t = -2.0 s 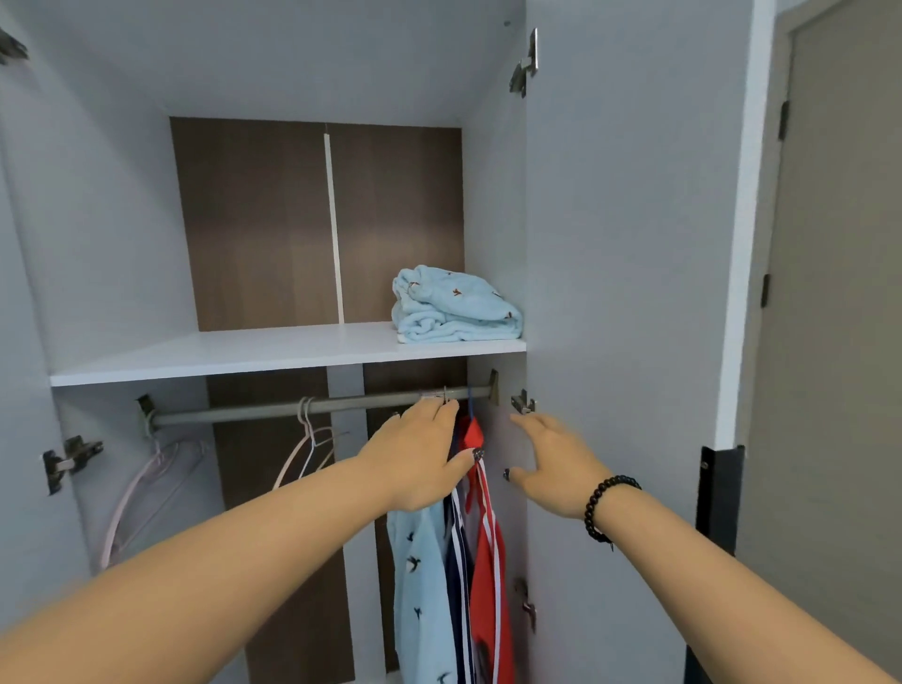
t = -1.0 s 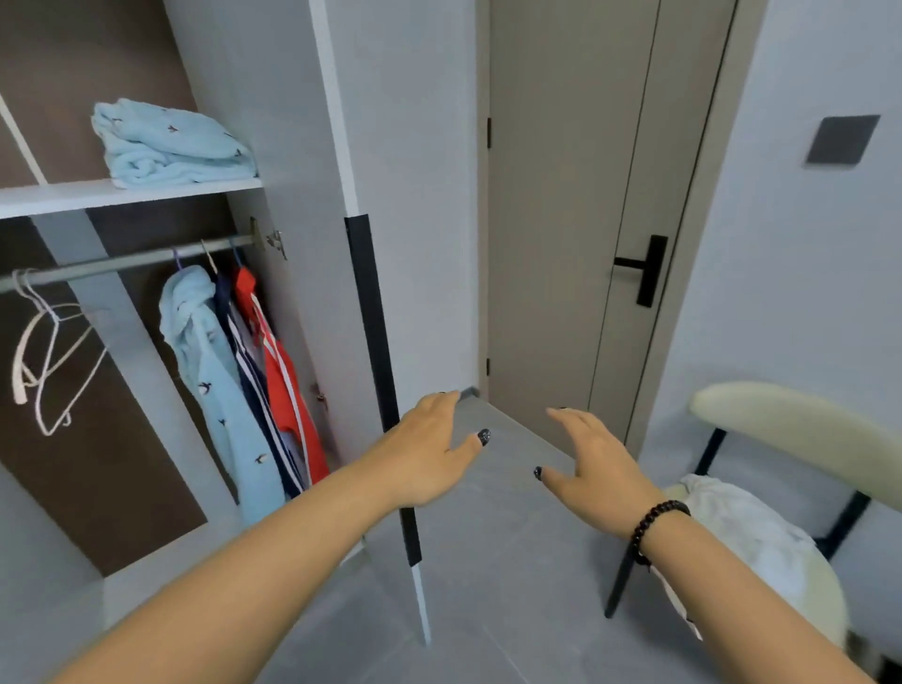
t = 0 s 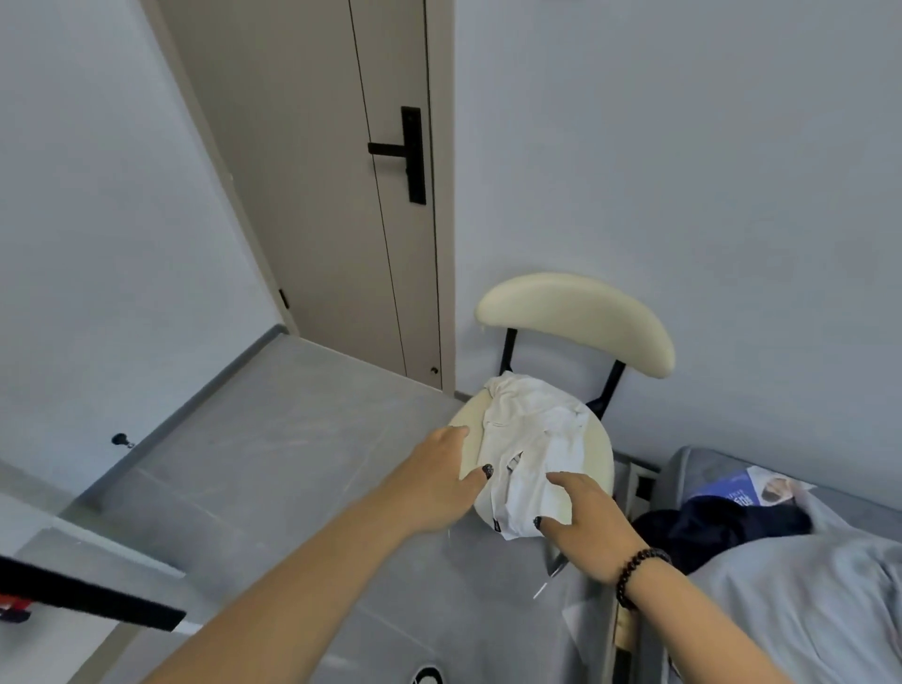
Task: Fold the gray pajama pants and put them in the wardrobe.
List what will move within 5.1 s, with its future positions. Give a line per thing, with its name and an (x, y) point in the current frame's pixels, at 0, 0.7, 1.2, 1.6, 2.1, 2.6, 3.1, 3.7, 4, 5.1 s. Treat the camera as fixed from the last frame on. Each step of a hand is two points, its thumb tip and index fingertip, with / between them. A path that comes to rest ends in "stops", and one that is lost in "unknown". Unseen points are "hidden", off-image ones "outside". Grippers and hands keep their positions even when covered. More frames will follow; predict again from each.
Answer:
gray pajama pants: (806, 604) (806, 604) (806, 604) (858, 623) outside (839, 448) (656, 377) (354, 604) outside outside
left hand: (488, 462)/(464, 419) (643, 478)/(626, 452) (751, 560)/(730, 542) (752, 580)/(730, 563) (806, 594)/(742, 527) (753, 424)/(776, 430) (628, 302)/(644, 291) (179, 478)/(226, 477) outside unknown
right hand: (537, 514)/(547, 469) (682, 533)/(692, 512) (782, 613)/(793, 603) (813, 646)/(807, 623) (833, 534)/(838, 536) (835, 388)/(834, 384) (642, 428)/(626, 442) (404, 454)/(401, 456) outside outside

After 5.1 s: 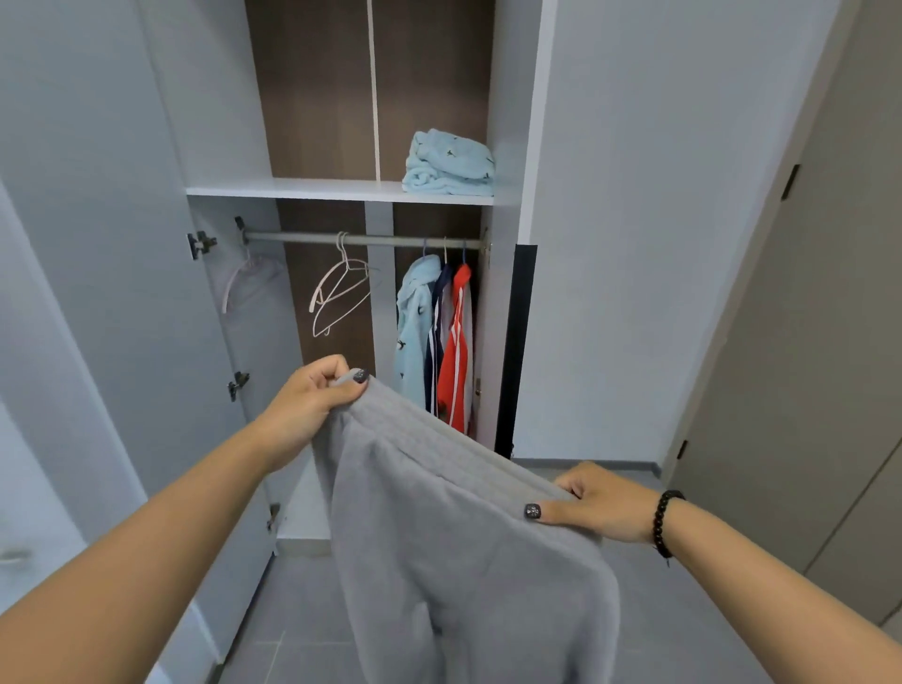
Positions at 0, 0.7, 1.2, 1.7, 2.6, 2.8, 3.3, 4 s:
gray pajama pants: (468, 557) (475, 564) (484, 586) outside outside outside outside outside
left hand: (366, 379)/(336, 394) (378, 462)/(356, 458) (324, 550)/(320, 542) (321, 629)/(318, 629) outside outside outside/(290, 681) (336, 646)/(330, 671)
right hand: (521, 509)/(569, 524) (610, 512)/(623, 510) (594, 527)/(644, 511) (535, 615)/(576, 633) outside outside (520, 652)/outside (372, 682)/(368, 680)

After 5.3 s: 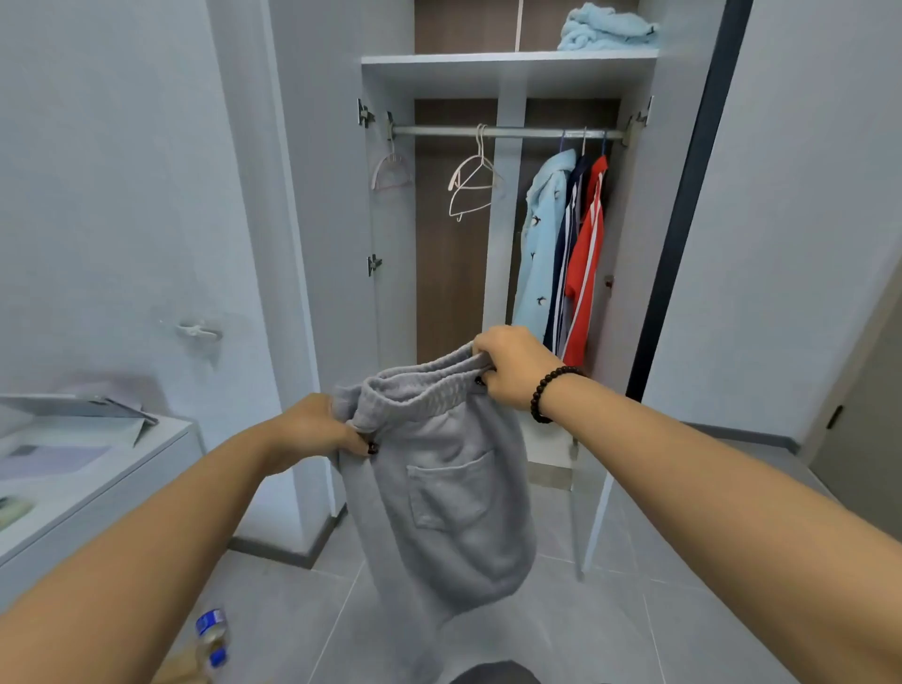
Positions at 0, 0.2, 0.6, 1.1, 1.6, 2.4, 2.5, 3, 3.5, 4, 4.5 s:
gray pajama pants: (440, 501) (398, 511) (379, 576) outside outside outside outside outside outside outside outside
left hand: (367, 451)/(376, 429) (341, 451)/(349, 428) (420, 530)/(449, 487) outside outside outside outside outside outside outside outside
right hand: (483, 368)/(475, 368) (460, 378)/(456, 377) (493, 380)/(492, 398) outside/(719, 612) outside/(781, 672) outside outside outside outside outside outside/(729, 674)

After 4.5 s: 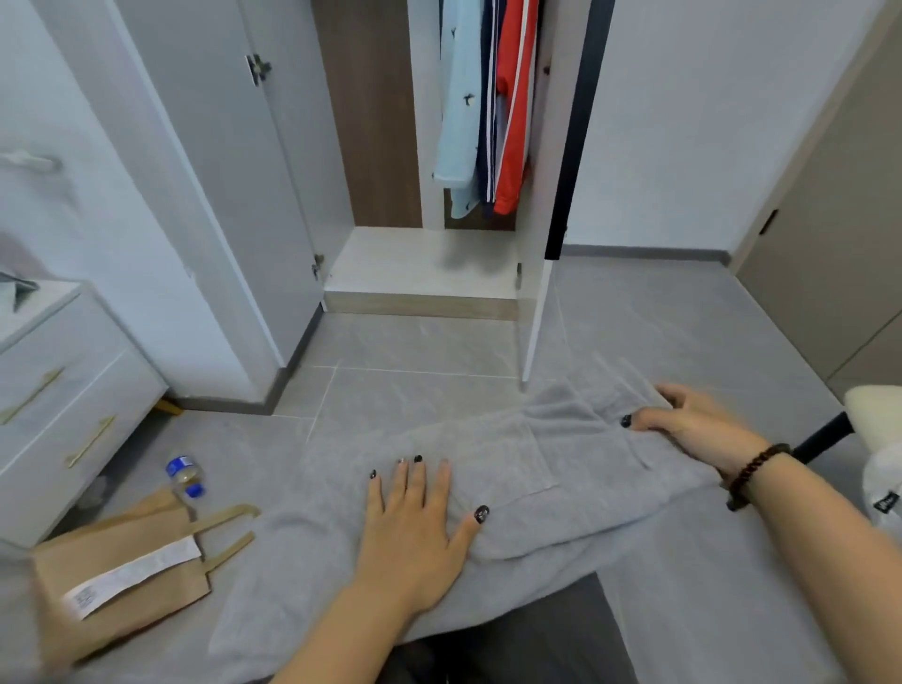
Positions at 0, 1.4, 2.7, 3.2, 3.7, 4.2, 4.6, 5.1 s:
gray pajama pants: (458, 515) (353, 545) (390, 559) (366, 557) (359, 551) (405, 506) (416, 382) (362, 139)
left hand: (472, 507)/(440, 449) (318, 498)/(324, 491) (404, 387)/(388, 394) (311, 479)/(288, 472) (277, 557)/(312, 551) (339, 488)/(327, 488) (366, 360)/(360, 376) (282, 121)/(299, 135)
right hand: (623, 426)/(616, 404) (373, 560)/(344, 536) (435, 549)/(438, 544) (414, 491)/(426, 513) (400, 499)/(409, 480) (448, 457)/(451, 436) (456, 357)/(457, 340) (425, 108)/(432, 112)

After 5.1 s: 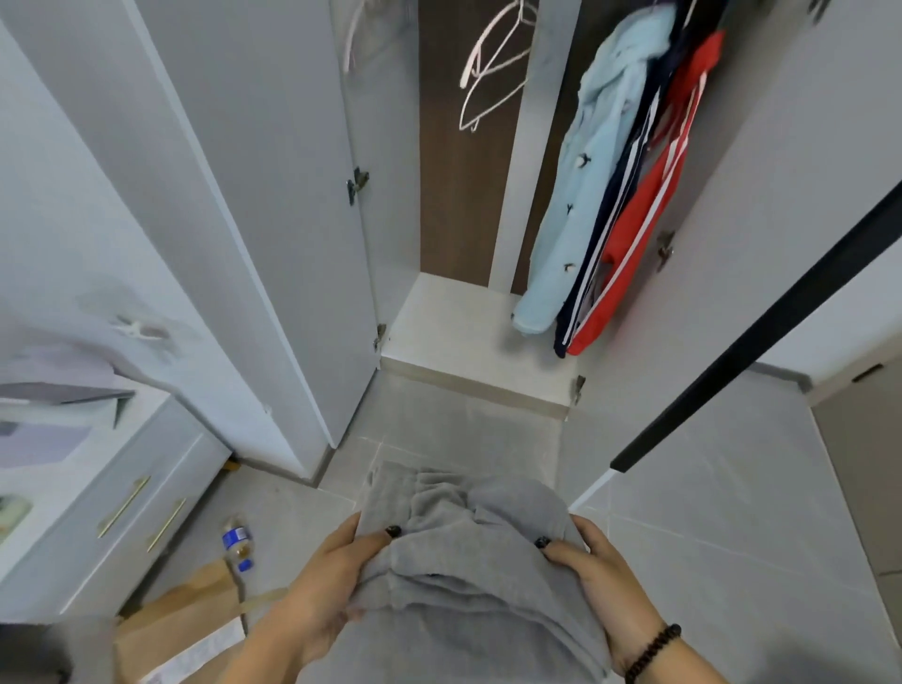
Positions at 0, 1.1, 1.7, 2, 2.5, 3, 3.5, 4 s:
gray pajama pants: (465, 581) outside outside outside outside outside outside outside
left hand: (391, 536)/(403, 522) outside outside outside outside outside outside outside
right hand: (534, 545)/(538, 521) outside outside outside outside outside outside outside

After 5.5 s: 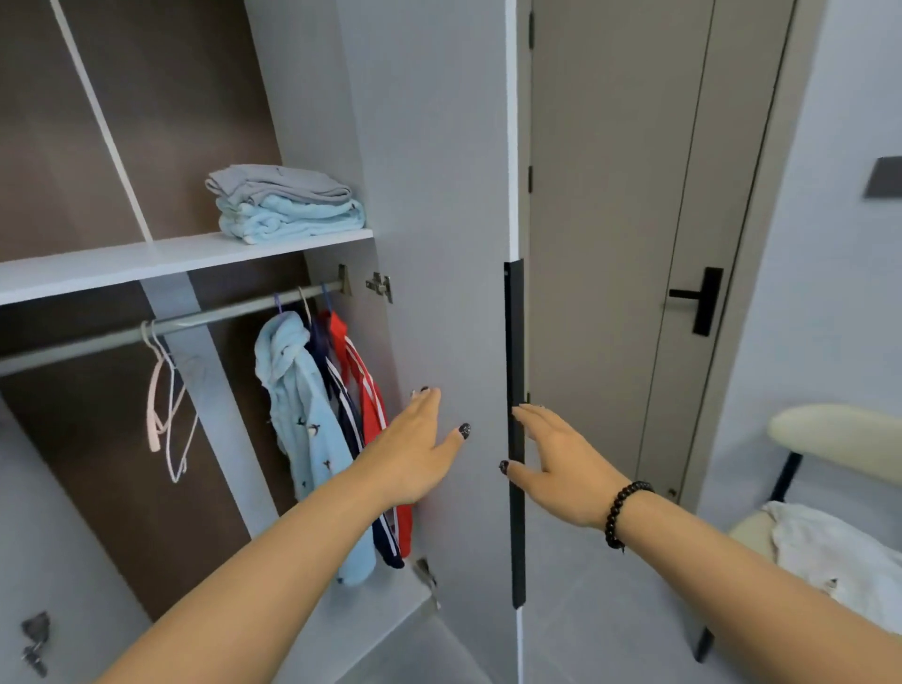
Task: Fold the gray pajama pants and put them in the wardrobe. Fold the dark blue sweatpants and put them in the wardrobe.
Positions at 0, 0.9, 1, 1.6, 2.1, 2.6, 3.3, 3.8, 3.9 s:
left hand: (464, 425)/(435, 381) outside outside outside/(883, 471) (900, 503)/(861, 486) (878, 565)/(841, 557) (881, 584)/(882, 582) outside outside
right hand: (499, 456)/(514, 397) outside outside outside outside outside outside outside outside

